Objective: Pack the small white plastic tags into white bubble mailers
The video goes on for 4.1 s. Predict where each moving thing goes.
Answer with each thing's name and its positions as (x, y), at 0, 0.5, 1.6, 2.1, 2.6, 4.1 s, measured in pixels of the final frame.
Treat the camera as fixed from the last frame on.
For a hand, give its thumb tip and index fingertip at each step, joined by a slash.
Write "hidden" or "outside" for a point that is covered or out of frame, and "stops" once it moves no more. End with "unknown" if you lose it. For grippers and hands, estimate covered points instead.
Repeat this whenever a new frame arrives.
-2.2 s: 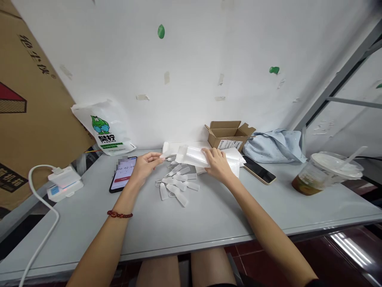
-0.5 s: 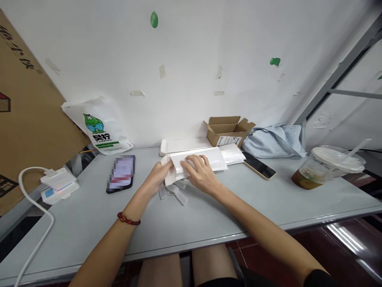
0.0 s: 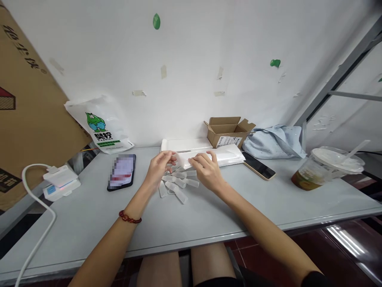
white bubble mailer: (206, 159) (233, 164) (228, 177) (229, 176) (230, 176) (235, 181)
left hand: (173, 153)/(175, 155) (198, 172)/(197, 161) (209, 199)/(208, 190) (209, 201)/(207, 192) (208, 197)/(206, 191) (157, 158)/(165, 152)
right hand: (197, 160)/(189, 161) (207, 153)/(202, 155) (205, 169)/(207, 173) (209, 169)/(206, 171) (208, 168)/(206, 171) (203, 164)/(205, 167)

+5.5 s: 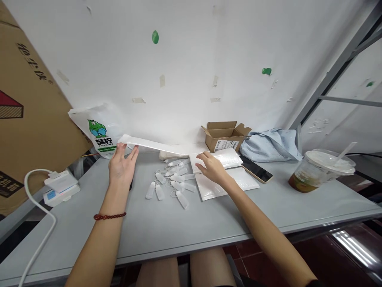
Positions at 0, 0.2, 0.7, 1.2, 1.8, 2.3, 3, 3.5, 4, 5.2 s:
white bubble mailer: (154, 145) (160, 142) (191, 148) (195, 155) (203, 174) (200, 174) (205, 166) stops
small white plastic tag: (150, 191) (150, 191) (150, 191) (150, 191) (150, 191) (150, 191) (150, 193) (165, 164) hidden hidden
small white plastic tag: (160, 178) (160, 178) (160, 178) (160, 178) (160, 178) (160, 178) (160, 178) (160, 178) hidden (171, 166)
left hand: (121, 143)/(125, 143) (119, 143)/(126, 142) (162, 155)/(164, 156) (166, 159)/(164, 159) (180, 172)/(181, 168) (176, 173)/(175, 174) (157, 183)/(152, 184) (160, 160)/(160, 159) (178, 168)/(178, 166) (168, 166)/(168, 168)
right hand: (198, 164)/(196, 159) (196, 164)/(194, 155) (202, 161)/(195, 147) (202, 161)/(191, 157) (183, 190)/(179, 161) (185, 185)/(180, 160) (195, 169)/(189, 157) (193, 171)/(190, 152) stops

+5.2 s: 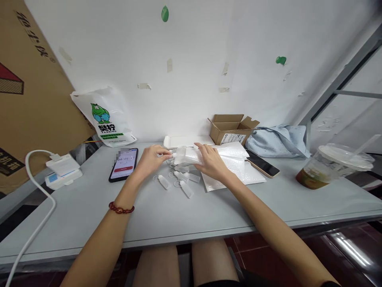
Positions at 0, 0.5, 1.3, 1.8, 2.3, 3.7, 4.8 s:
white bubble mailer: (210, 158) (211, 158) (213, 155) (209, 158) (210, 161) (201, 157) (204, 159)
small white plastic tag: (164, 183) (164, 183) (175, 160) (182, 159) hidden hidden hidden
left hand: (172, 154)/(173, 156) (175, 155)/(177, 155) (166, 162)/(167, 160) (182, 159)/(179, 156) (182, 162)/(178, 160) (181, 158)/(180, 157) (183, 154)/(180, 161)
right hand: (197, 163)/(194, 145) (197, 162)/(193, 144) (201, 160)/(198, 144) (194, 164)/(190, 150) (192, 167)/(187, 155) (196, 165)/(188, 147) (196, 160)/(185, 156)

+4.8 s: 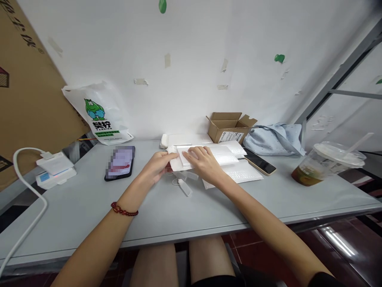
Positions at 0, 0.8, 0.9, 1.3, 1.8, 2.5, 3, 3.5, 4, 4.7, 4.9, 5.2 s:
white bubble mailer: (203, 156) (237, 151) (237, 154) (236, 168) (238, 169) (242, 171) stops
white bubble mailer: (184, 140) (184, 140) (184, 140) (184, 140) (184, 140) (184, 140) (189, 139) (158, 131) (179, 128) (206, 151) (210, 152) (214, 153)
left hand: (182, 152)/(179, 158) (200, 157)/(194, 154) (206, 161)/(198, 158) (209, 177)/(210, 175) (210, 173)/(208, 179) (158, 147)/(163, 144) (163, 155)/(170, 142) (138, 136)/(133, 134) (149, 141)/(143, 140) (179, 154)/(177, 148) (181, 151)/(181, 154) (180, 150)/(178, 152)
right hand: (195, 157)/(184, 153) (202, 143)/(202, 144) (202, 144)/(203, 144) (204, 162)/(203, 160) (202, 165)/(201, 160) (203, 152)/(204, 153) (201, 152)/(203, 154) (202, 153)/(204, 155) (199, 149)/(199, 140) (189, 165)/(194, 139) (191, 165)/(194, 140) (192, 164)/(192, 142)

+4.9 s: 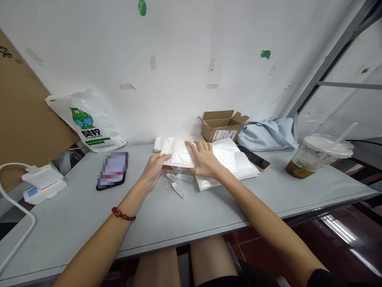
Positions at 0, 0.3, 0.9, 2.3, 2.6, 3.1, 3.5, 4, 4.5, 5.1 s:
white bubble mailer: (197, 155) (200, 155) (205, 150) (206, 149) (208, 150) (203, 155) (200, 158) (200, 158) (208, 145) (206, 150)
small white plastic tag: (169, 162) (169, 162) (169, 162) (168, 156) (166, 150) (172, 152) hidden hidden hidden hidden
left hand: (173, 155)/(173, 158) (172, 153)/(170, 156) (160, 164)/(160, 163) (163, 159)/(164, 161) (158, 152)/(158, 154) (169, 153)/(169, 155) (174, 158)/(175, 164) (176, 160)/(174, 161) (155, 158)/(162, 153) (158, 159)/(160, 159)
right hand: (184, 167)/(186, 143) (185, 166)/(184, 145) (196, 154)/(195, 142) (196, 153)/(196, 140) (197, 154)/(197, 142) (192, 157)/(191, 144) (189, 162)/(186, 152) (189, 163)/(186, 154) (200, 145)/(201, 136) (196, 152)/(196, 143)

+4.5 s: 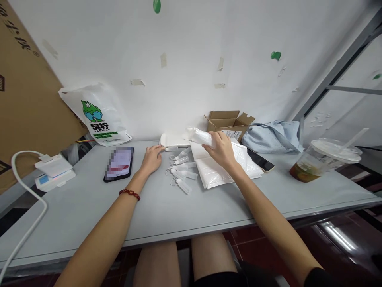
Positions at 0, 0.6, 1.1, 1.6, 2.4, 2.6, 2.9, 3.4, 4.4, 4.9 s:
white bubble mailer: (215, 143) (212, 149) (213, 150) (212, 154) (211, 154) (211, 155) (208, 155) (203, 156) stops
small white plastic tag: (172, 149) (171, 154) (166, 149) (176, 152) (180, 151) hidden hidden hidden hidden hidden
left hand: (160, 154)/(167, 150) (163, 155)/(165, 156) (161, 153)/(163, 155) (171, 151)/(173, 154) (181, 154)/(178, 154) (182, 155)/(180, 154) (180, 154)/(175, 151) (183, 163)/(181, 160) (187, 163)/(183, 162) (185, 157)/(180, 163)
right hand: (206, 144)/(207, 135) (201, 150)/(201, 142) (202, 151)/(202, 142) (200, 155)/(199, 146) (195, 157)/(192, 148) (195, 156)/(193, 147) (192, 159)/(190, 149) (191, 161)/(188, 149) (193, 164)/(179, 155) (192, 162)/(180, 153)

